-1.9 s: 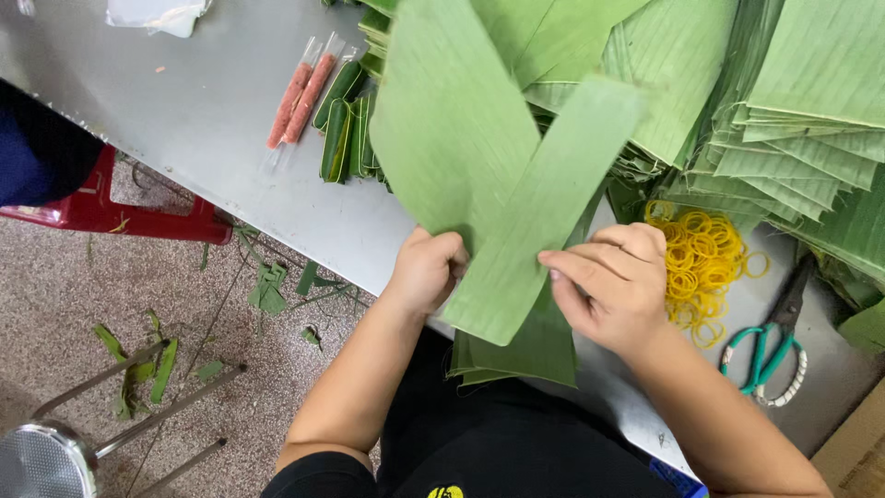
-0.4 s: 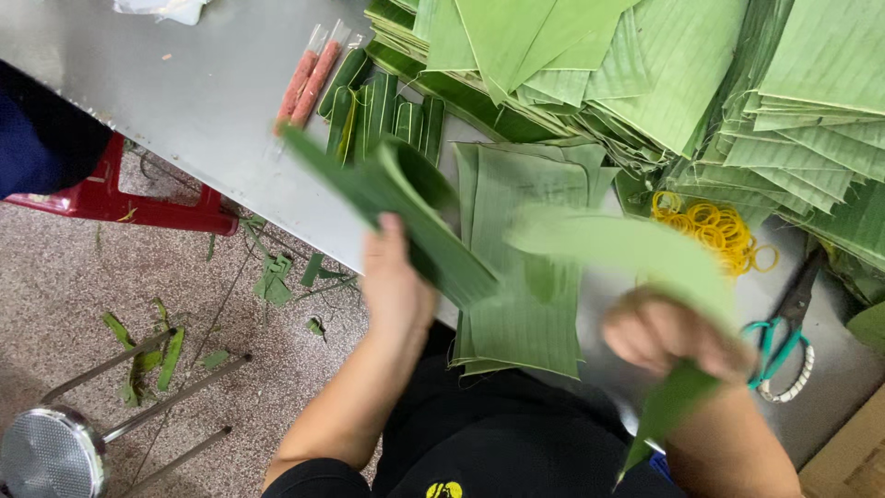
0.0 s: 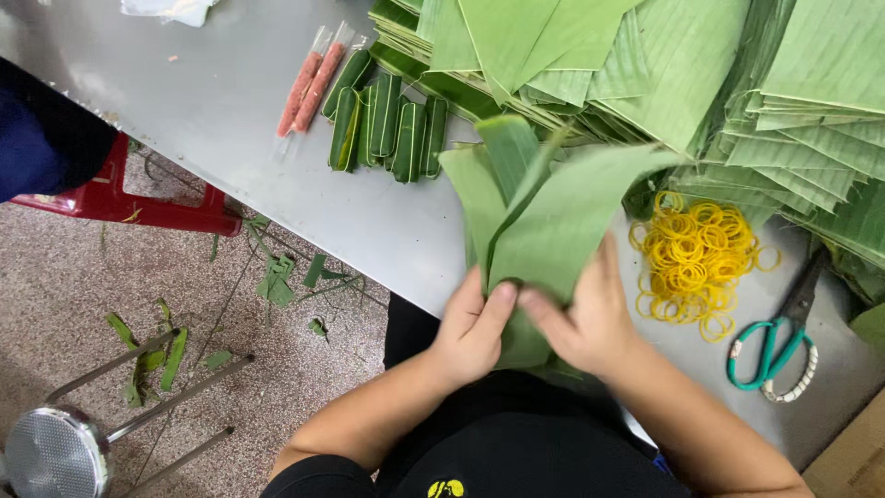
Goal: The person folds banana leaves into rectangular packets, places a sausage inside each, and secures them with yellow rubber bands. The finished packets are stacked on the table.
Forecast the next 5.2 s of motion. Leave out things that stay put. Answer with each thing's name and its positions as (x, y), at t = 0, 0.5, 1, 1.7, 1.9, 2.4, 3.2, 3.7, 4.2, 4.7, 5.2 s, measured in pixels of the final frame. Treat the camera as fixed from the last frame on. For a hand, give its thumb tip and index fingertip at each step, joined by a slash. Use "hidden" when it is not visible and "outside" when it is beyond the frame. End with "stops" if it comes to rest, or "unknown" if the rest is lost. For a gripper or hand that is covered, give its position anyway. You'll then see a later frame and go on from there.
broad banana leaf piece: (505, 221) (513, 271) (511, 318) (517, 241) (512, 251) (513, 256) (525, 254) (522, 254) (519, 242) (508, 245) (516, 278)
pink sausage in plastic sleeve: (299, 93) (299, 93) (299, 93) (299, 93) (296, 84) (309, 96) (526, 289) (538, 281) hidden hidden hidden
left hand: (505, 293)/(525, 262) (479, 242)/(518, 247) (531, 309)/(534, 295) (361, 175)/(359, 158) (279, 103)/(274, 89) (327, 129)/(321, 101) (491, 292)/(480, 296) (511, 328)/(515, 292) (522, 302)/(524, 283) (517, 337)/(516, 326) (513, 334)/(527, 315)
right hand: (530, 293)/(553, 235) (535, 359)/(508, 326) (527, 309)/(533, 270) (561, 277)/(551, 249) (528, 302)/(503, 281) (502, 327)/(503, 283) (561, 294)/(563, 307) (547, 330)/(540, 293) (538, 293)/(538, 267) (540, 272)/(528, 244) (555, 347)/(541, 300)

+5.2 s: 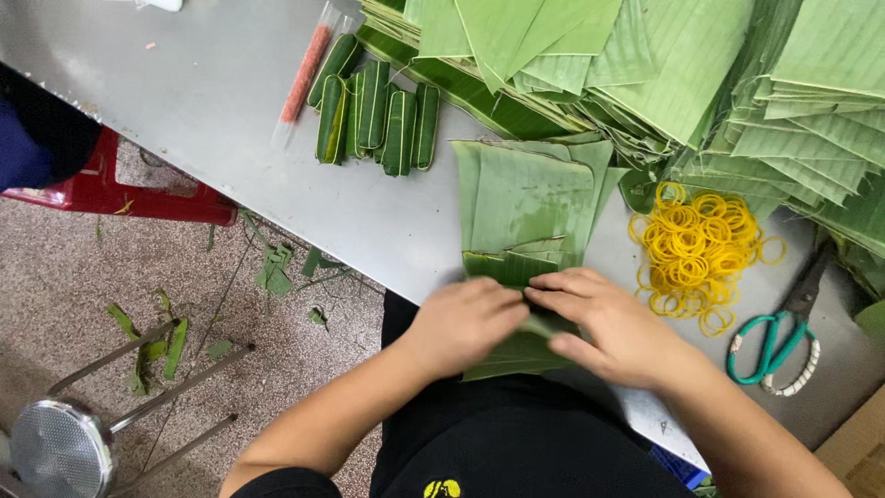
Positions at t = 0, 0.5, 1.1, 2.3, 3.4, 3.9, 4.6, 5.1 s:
broad banana leaf piece: (512, 270) (539, 259) hidden hidden hidden hidden hidden hidden
banana leaf wrapper / packet: (526, 242) (530, 236) (523, 234) (522, 185) (527, 282) (564, 285) (539, 295) (547, 296)
left hand: (509, 327)/(523, 307) (513, 272)/(504, 253) (518, 263)/(513, 247) (516, 207)/(514, 147) (521, 295)/(543, 269) (542, 352)/(540, 226) (543, 326)/(532, 251) (516, 320)/(586, 310)
right hand: (551, 339)/(537, 292) (535, 315)/(533, 279) (535, 282)/(534, 259) (536, 205)/(538, 166) (532, 346)/(532, 275) (565, 352)/(563, 274) (541, 339)/(537, 276) (533, 338)/(535, 314)

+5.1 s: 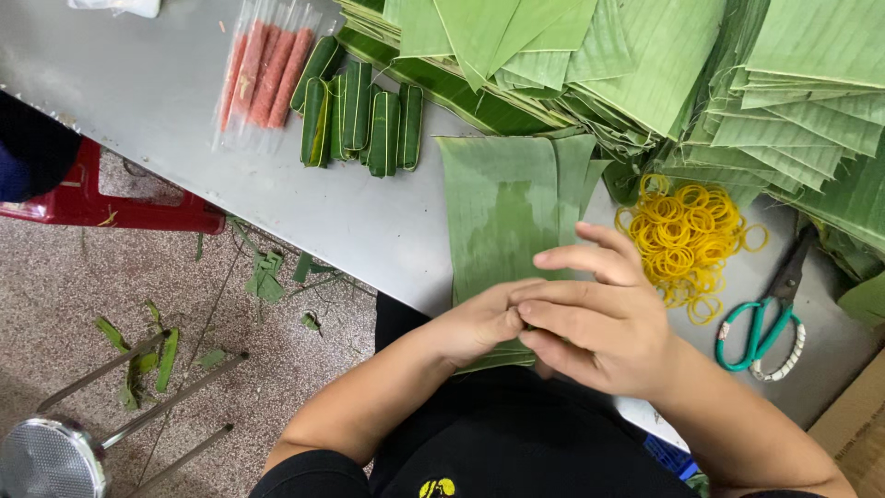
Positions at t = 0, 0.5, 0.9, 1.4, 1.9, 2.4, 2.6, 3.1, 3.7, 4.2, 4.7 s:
banana leaf wrapper / packet: (540, 293) (548, 293) (564, 303) (554, 313) (529, 288) (523, 322) (532, 300) (517, 260) (534, 313) (530, 284) (448, 265)
yellow rubber band: hidden hidden hidden hidden hidden (573, 270) (542, 271) (512, 251) (547, 296) (533, 292) (465, 263)
left hand: (510, 318)/(580, 306) (529, 352)/(539, 250) (533, 328)/(565, 275) (555, 362)/(545, 260) (538, 354)/(516, 224) (523, 399)/(528, 252) (511, 353)/(525, 243) (524, 309)/(535, 217) (551, 340)/(518, 273) (542, 346)/(536, 222) (467, 326)/(457, 200)
right hand: (527, 335)/(528, 310) (577, 263)/(560, 236) (578, 286)/(564, 274) (609, 222)/(607, 229) (691, 206)/(692, 205) (608, 258)/(590, 273) (578, 315)/(553, 298) (516, 320)/(533, 313) (546, 302)/(535, 243) (549, 299)/(529, 251) (510, 219)/(510, 214)

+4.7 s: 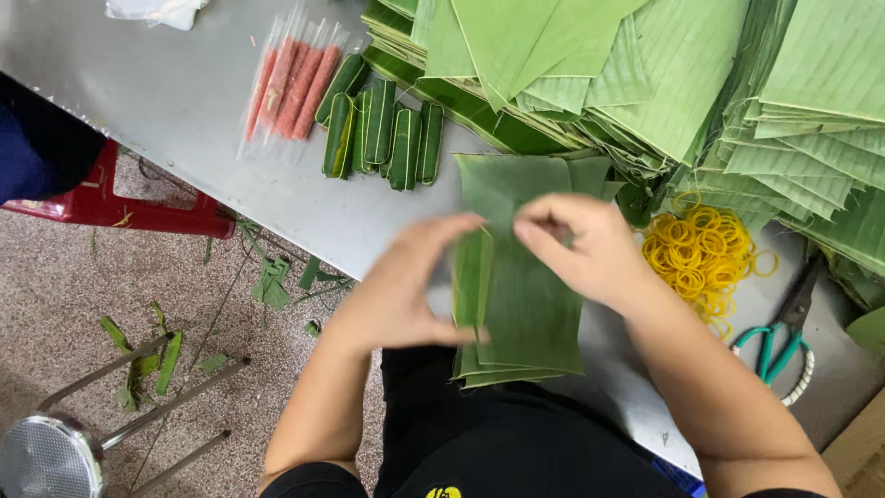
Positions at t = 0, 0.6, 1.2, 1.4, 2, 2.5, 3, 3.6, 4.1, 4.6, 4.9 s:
banana leaf wrapper / packet: (473, 279) (386, 118) stops
bunch of pink sausages in plastic sleeves: (293, 91) (293, 91) (293, 91) (293, 91) (293, 91) (293, 91) (293, 91) (293, 91) (293, 89) (281, 157) (289, 167)
ragged banana leaf piece: (516, 39) (552, 15) (484, 173) (534, 203) (522, 252) (557, 299) (503, 342) (514, 250) stops
banded banana leaf packet: (342, 87) (342, 87) (342, 87) (342, 87) (342, 87) (342, 87) (342, 87) (342, 87) (342, 87) (319, 93) (323, 93)
left hand: (482, 339)/(478, 214) (365, 187)/(359, 121) (462, 199)/(469, 176) (508, 246)/(519, 227) (493, 233)/(527, 224) (521, 336)/(548, 314) (528, 301)/(541, 298) (437, 255)/(442, 226) (300, 128)/(265, 55) (277, 161)/(255, 144) (287, 172)/(271, 153)
right hand: (527, 234)/(527, 230) (539, 74)/(534, 54) (544, 294)/(548, 252) (556, 256)/(544, 232) (552, 315)/(554, 275) (575, 256)/(565, 233) (526, 337)/(527, 288) (550, 304)/(530, 275) (519, 316)/(488, 290) (512, 315)/(487, 295) (493, 339)/(489, 293)

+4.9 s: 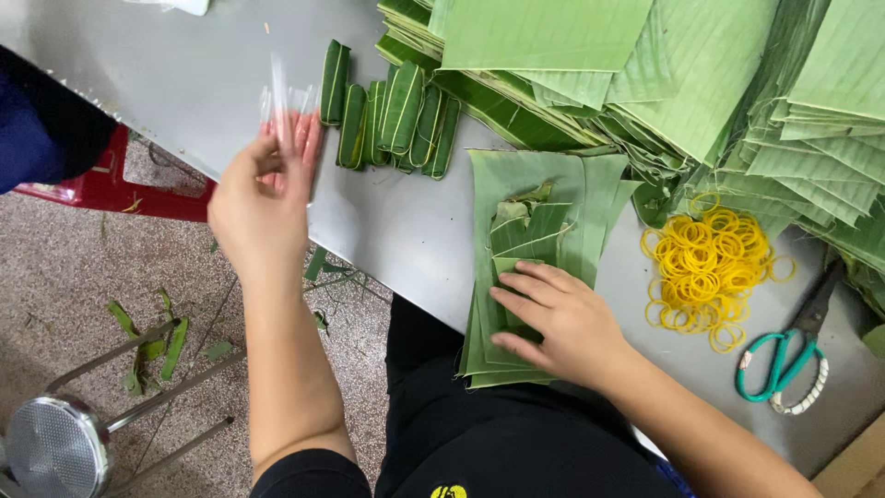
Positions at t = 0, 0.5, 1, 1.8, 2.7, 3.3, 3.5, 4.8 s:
pink sausage in plastic sleeve: (286, 145) (522, 290) (523, 282) hidden hidden hidden hidden hidden
ragged banana leaf piece: (526, 242) (529, 250) (529, 247) (535, 242) (535, 279) (539, 265) (541, 261) hidden
banana leaf wrapper / packet: (526, 270) (526, 270) (526, 270) (526, 270) (534, 245) (534, 234) (535, 240) (518, 194)
left hand: (296, 162)/(281, 142) (483, 283)/(492, 278) (512, 314)/(500, 292) (519, 281)/(519, 261) (514, 333)/(524, 316) (527, 318)/(532, 300) (528, 297)/(529, 279) (512, 217)/(509, 165)
right hand: (501, 336)/(497, 289) (557, 296)/(555, 304) (544, 313)/(542, 283) (533, 282)/(535, 258) (552, 361)/(541, 301) (546, 317)/(543, 285) (546, 301)/(546, 275) (528, 215)/(527, 172)

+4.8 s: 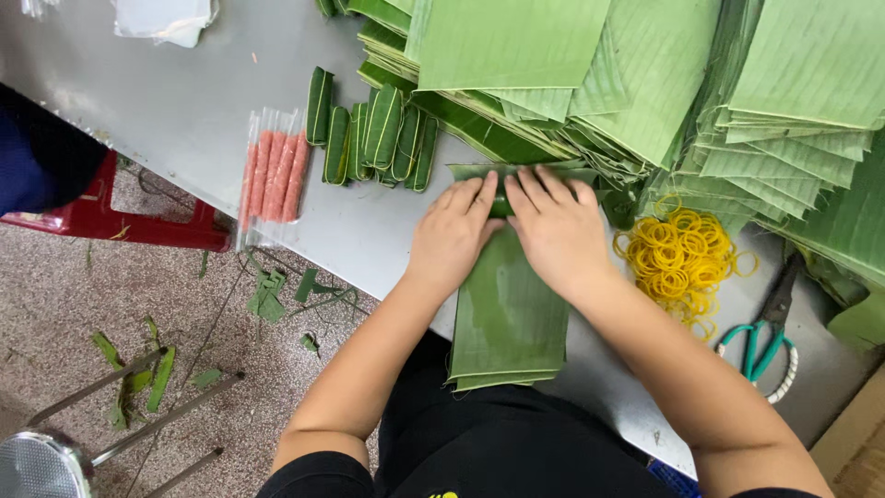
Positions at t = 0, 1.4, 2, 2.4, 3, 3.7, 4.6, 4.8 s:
banana leaf wrapper / packet: (502, 201) (534, 292) (544, 307) (549, 314) (555, 323) (570, 321) (531, 302) (554, 341)
yellow rubber band: hidden hidden hidden hidden hidden hidden (561, 291) (590, 275)
left hand: (499, 224)/(494, 174) (513, 350)/(515, 226) (529, 328)/(544, 266) (510, 320)/(567, 323) (541, 347)/(568, 274) (566, 355)/(568, 271) (524, 369)/(543, 245) (534, 389)/(545, 277)
right hand: (514, 221)/(511, 180) (546, 341)/(541, 264) (534, 339)/(526, 297) (531, 325)/(533, 308) (571, 294)/(555, 280) (584, 285)/(568, 276) (570, 296)/(572, 287) (616, 285)/(604, 286)

